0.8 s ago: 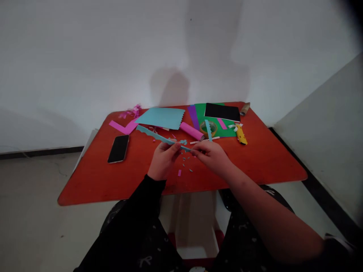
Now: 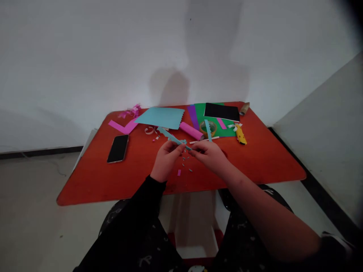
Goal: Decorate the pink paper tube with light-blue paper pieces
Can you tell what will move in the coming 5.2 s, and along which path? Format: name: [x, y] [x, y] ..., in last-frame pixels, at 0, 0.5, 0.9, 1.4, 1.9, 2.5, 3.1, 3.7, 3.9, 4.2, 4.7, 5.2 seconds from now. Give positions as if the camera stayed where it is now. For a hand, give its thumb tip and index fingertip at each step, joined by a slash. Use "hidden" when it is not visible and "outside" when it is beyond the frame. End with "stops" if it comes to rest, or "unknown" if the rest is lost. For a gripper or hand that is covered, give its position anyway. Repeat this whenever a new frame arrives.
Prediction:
light-blue scalloped paper strip: [175, 140] [177, 143] [179, 144] [180, 146] [180, 145] [172, 145] [170, 146] [182, 149] [179, 151] [182, 154] [180, 149] [186, 142]
red-handled scissors: hidden [219, 154] [219, 154] [219, 154] [219, 154] [219, 154] [219, 154] [219, 154] [219, 154] [213, 156] [233, 145] [194, 159]
left hand: [186, 145]/[182, 147] [189, 146]/[182, 152] [187, 145]/[183, 148] [182, 144]/[180, 147] [172, 138]/[172, 140] [163, 135]/[164, 144] [152, 133]/[158, 133] [183, 147]/[183, 147] [182, 148]/[181, 151] [187, 155]/[186, 155] [184, 153]/[183, 151] [189, 146]/[184, 147]
right hand: [189, 151]/[190, 154] [187, 153]/[186, 154] [187, 152]/[187, 154] [187, 151]/[190, 155] [192, 152]/[194, 157] [189, 156]/[191, 160] [195, 161]/[199, 166] [193, 161]/[195, 166] [211, 158]/[214, 157] [217, 159]/[220, 157] [232, 148]/[236, 148] [187, 167]/[193, 162]

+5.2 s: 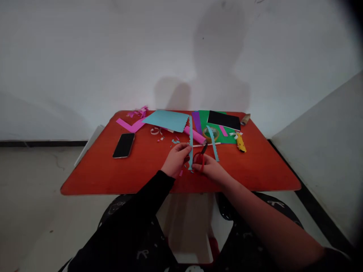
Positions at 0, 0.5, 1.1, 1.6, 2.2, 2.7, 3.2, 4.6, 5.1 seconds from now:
light-blue scalloped paper strip: [191, 144] [198, 129] [188, 126] [190, 127] [193, 129] [191, 128] [189, 125] [178, 125] [169, 131]
red-handled scissors: [201, 155] [203, 144] [197, 154] [192, 156] [192, 157] [192, 157] [191, 157] [193, 159] [193, 160]
left hand: [193, 147]/[188, 148] [193, 153]/[190, 159] [187, 149]/[184, 154] [189, 151]/[186, 156] [189, 152]/[187, 157] [189, 152]/[187, 157] [189, 152]/[187, 157] [192, 154]/[189, 160] [185, 148]/[181, 155]
right hand: [190, 166]/[196, 163] [192, 153]/[198, 151] [191, 158]/[197, 166] [189, 162]/[196, 172] [189, 164]/[195, 173] [189, 163]/[195, 174] [188, 164]/[197, 173] [188, 163]/[192, 172] [188, 166]/[197, 175]

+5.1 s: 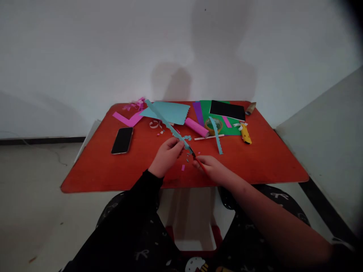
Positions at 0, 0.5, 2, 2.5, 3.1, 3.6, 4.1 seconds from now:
light-blue scalloped paper strip: [168, 125] [167, 126] [176, 134] [181, 135] [203, 122] [205, 124] [197, 122]
red-handled scissors: [196, 158] [197, 158] [197, 156] [200, 152] [208, 145] [208, 144] [203, 152]
left hand: [186, 142]/[182, 150] [184, 144]/[181, 150] [186, 148]/[183, 151] [187, 147]/[181, 151] [198, 152]/[194, 157] [194, 148]/[192, 154] [191, 143]/[187, 149]
right hand: [190, 161]/[199, 170] [190, 161]/[200, 169] [189, 158]/[198, 170] [193, 152]/[198, 162] [197, 146]/[200, 148] [195, 147]/[200, 150] [192, 162]/[196, 160]

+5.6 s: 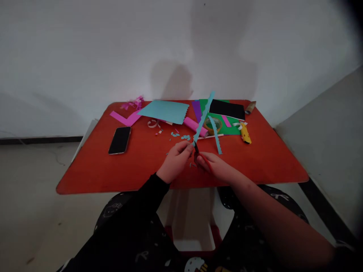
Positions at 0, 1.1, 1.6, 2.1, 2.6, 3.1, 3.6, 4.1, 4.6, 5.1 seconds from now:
light-blue scalloped paper strip: [204, 118] [198, 114] [193, 110] [178, 126] [175, 126] [171, 128] [171, 129] [172, 129] [170, 132] [168, 135]
left hand: [193, 146]/[190, 154] [195, 147]/[192, 155] [196, 148]/[193, 156] [186, 139]/[184, 143] [187, 140]/[183, 144] [186, 139]/[182, 144] [184, 139]/[181, 144] [188, 143]/[185, 151] stops
right hand: [194, 156]/[201, 167] [191, 159]/[199, 167] [191, 159]/[197, 167] [190, 166]/[199, 172] [189, 165]/[199, 171] [188, 162]/[198, 170] stops

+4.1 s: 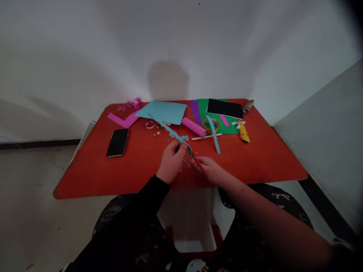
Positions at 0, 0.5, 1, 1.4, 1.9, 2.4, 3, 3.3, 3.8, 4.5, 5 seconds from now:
light-blue scalloped paper strip: [170, 130] [167, 133] [166, 136] [168, 132] [171, 133] [173, 133] [169, 132] [168, 131] [165, 131] [165, 138] [168, 138]
left hand: [186, 143]/[183, 152] [189, 143]/[186, 152] [187, 142]/[185, 152] [186, 141]/[181, 150] [187, 142]/[180, 150] [188, 143]/[182, 150] [188, 145]/[184, 153] [187, 145]/[182, 155] [188, 143]/[183, 144] [190, 145]/[183, 149] [190, 146]/[184, 151]

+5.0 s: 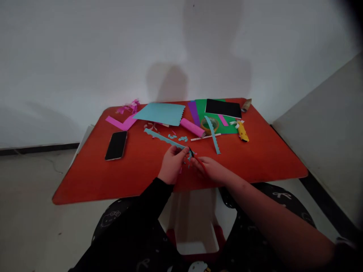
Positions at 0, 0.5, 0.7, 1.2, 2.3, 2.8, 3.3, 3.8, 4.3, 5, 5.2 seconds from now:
light-blue scalloped paper strip: [167, 140] [167, 139] [167, 139] [187, 138] [193, 127] [220, 132] [192, 122] [197, 127] [193, 125] [191, 122] [190, 122]
red-handled scissors: [195, 158] [194, 157] [193, 157] [203, 145] [200, 154] [202, 146] [195, 154] stops
left hand: [189, 147]/[183, 152] [189, 146]/[182, 152] [189, 146]/[183, 151] [194, 153]/[190, 157] [188, 146]/[186, 150] [202, 156]/[200, 160] [188, 145]/[184, 151] [189, 148]/[186, 154] [190, 148]/[187, 153] [192, 149]/[188, 156] [191, 149]/[188, 156]
right hand: [187, 160]/[198, 169] [185, 161]/[198, 168] [186, 162]/[198, 169] [192, 153]/[197, 153] [190, 163]/[191, 157] [195, 155]/[195, 155] [190, 158]/[194, 165] [188, 159]/[194, 170] stops

